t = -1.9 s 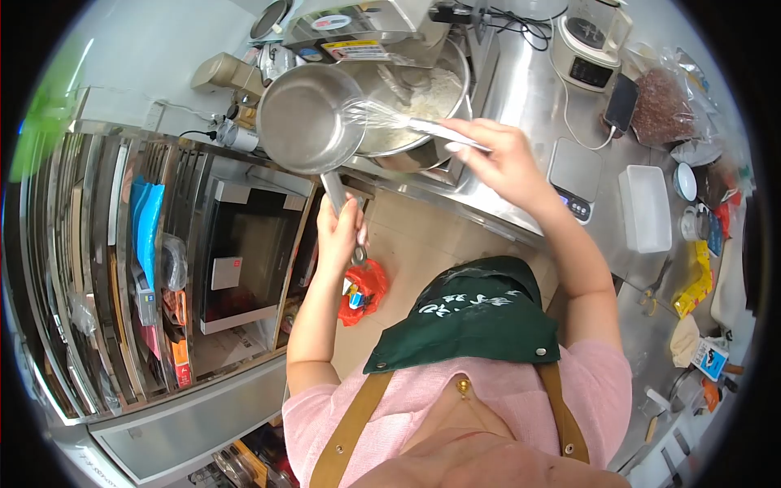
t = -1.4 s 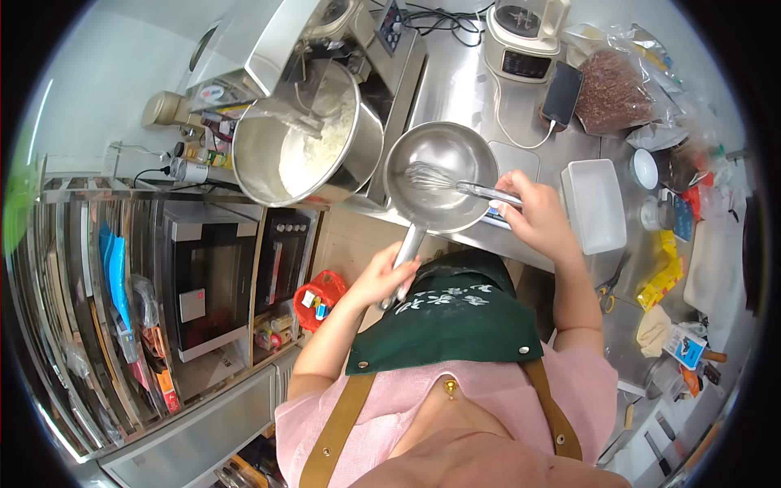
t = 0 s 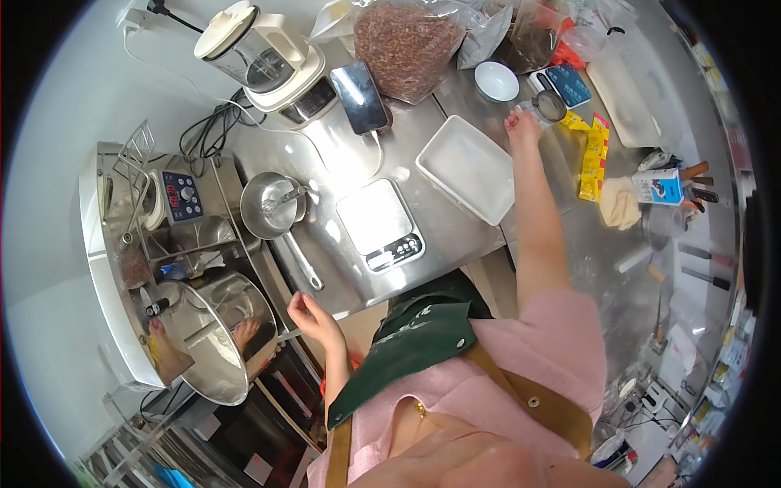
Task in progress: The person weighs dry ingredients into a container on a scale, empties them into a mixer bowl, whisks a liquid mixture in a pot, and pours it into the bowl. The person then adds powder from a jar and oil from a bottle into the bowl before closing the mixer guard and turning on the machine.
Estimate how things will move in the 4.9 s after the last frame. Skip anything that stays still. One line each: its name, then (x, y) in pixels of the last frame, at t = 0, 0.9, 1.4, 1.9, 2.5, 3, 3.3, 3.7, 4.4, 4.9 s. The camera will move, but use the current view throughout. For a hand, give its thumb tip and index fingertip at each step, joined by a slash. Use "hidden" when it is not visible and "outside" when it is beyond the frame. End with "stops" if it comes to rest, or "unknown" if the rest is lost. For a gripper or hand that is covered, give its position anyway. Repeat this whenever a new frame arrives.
glass powder jar with flip lid: (544, 110) (365, 250) (303, 366) (308, 392) (304, 384) (302, 381) (302, 381) (296, 383) stops
small white spoon: hidden hidden hidden hidden (302, 398) (301, 392) (300, 395) (300, 405) (241, 422) (291, 409)
left hand: (306, 298)/(300, 295) (386, 297)/(376, 283) (322, 378)/(335, 385) (329, 409)/(332, 406) (331, 402)/(329, 401) (329, 399)/(329, 399) (326, 401)/(328, 396) (319, 404)/(319, 397) (318, 409)/(318, 402) (321, 415)/(320, 410)
right hand: (518, 107)/(518, 109) (388, 291)/(383, 289) (350, 333)/(343, 330) (309, 385)/(300, 386) (311, 394)/(304, 394) (313, 386)/(300, 391) (313, 388)/(299, 395) (320, 400)/(306, 408) (253, 418)/(244, 425) (295, 405)/(289, 405)

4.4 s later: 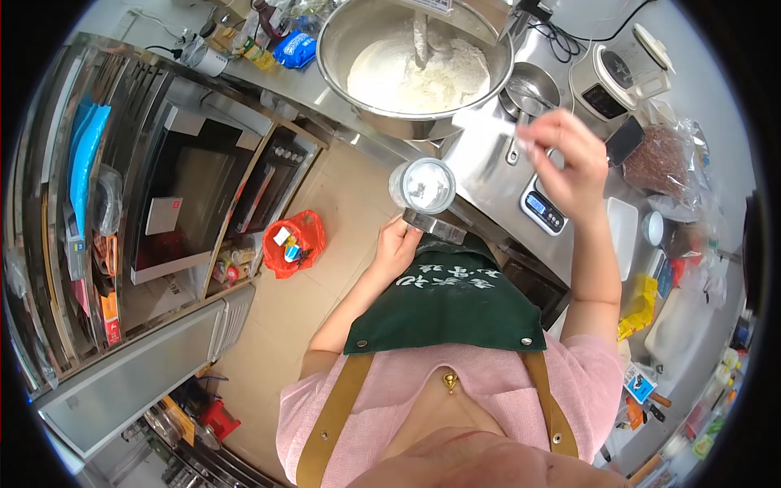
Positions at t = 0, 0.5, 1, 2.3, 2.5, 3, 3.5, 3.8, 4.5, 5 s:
glass powder jar with flip lid: (423, 185) (432, 185) (437, 183) (659, 256) (660, 271) (651, 261) stops
small white spoon: (484, 123) (450, 189) (459, 195) hidden hidden hidden hidden hidden hidden hidden
oil bottle with green label: (256, 54) (256, 54) (256, 54) (256, 54) (256, 54) (256, 54) (256, 54) (256, 54) (258, 92) (385, 197)
gold bottle cap: hidden hidden hidden hidden hidden hidden hidden (221, 30) (214, 69) (320, 171)
left hand: (420, 224)/(425, 220) (437, 231)/(436, 227) (438, 226)/(440, 222) (658, 272)/(652, 267) (662, 285)/(658, 284) (649, 278)/(654, 262) (366, 169)/(366, 173) (244, 54)/(227, 56) (230, 81)/(226, 64) (304, 191)/(319, 144)
right hand: (527, 144)/(521, 134) (466, 192)/(464, 184) (480, 202)/(478, 194) (608, 325)/(611, 322) (588, 333)/(591, 330) (581, 323)/(585, 319) (528, 210)/(531, 208) (425, 182)/(425, 179) (301, 136)/(306, 102) (368, 218)/(364, 176)

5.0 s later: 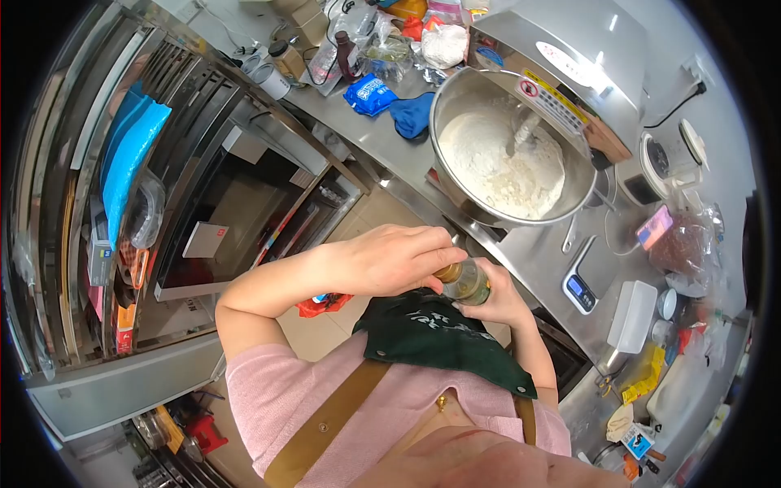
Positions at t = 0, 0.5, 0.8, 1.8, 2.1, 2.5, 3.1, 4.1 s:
oil bottle with green label: (465, 281) (503, 271) (507, 263) (588, 222) (585, 214) (586, 212) stops
gold bottle cap: (447, 270) (499, 286) (495, 269) (365, 144) (368, 143) (369, 146) (370, 151) (405, 139)
left hand: (433, 289)/(466, 254) (484, 293)/(510, 263) (475, 274)/(510, 251) (369, 153)/(371, 143) (373, 156)/(373, 142) (375, 160)/(375, 145) (379, 167)/(375, 151) (414, 158)/(415, 136)
right hand: (462, 307)/(464, 267) (505, 307)/(528, 281) (506, 300)/(530, 273) (598, 251)/(615, 220) (595, 240)/(609, 207) (596, 240)/(610, 206) (601, 237)/(612, 203) (602, 239)/(614, 208)

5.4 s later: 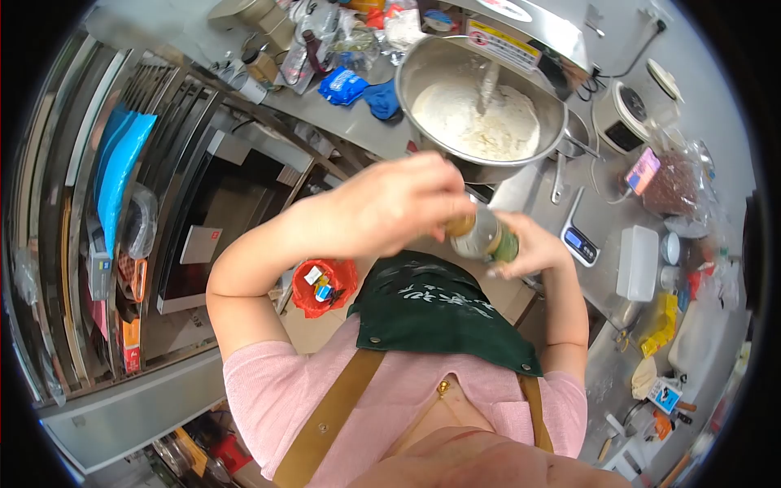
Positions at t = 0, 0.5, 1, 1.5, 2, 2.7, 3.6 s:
oil bottle with green label: (483, 234) (331, 141) (293, 77) (307, 90) stops
gold bottle cap: (456, 222) (308, 111) (285, 69) (297, 8) hidden hidden hidden
wire mixer guard: hidden hidden hidden hidden (584, 24) outside (495, 99)
left hand: (436, 233)/(471, 207) (263, 172)/(241, 119) (274, 227)/(272, 222) (353, 169)/(356, 169) (395, 245)/(395, 248) (374, 274)/(376, 275) (378, 266)/(380, 267)
right hand: (495, 276)/(478, 231) (329, 168)/(327, 145) (293, 95)/(302, 77) (607, 63)/(605, 54) (605, 19)/(599, 19) (631, 18)/(633, 29) (584, 122)/(581, 108)

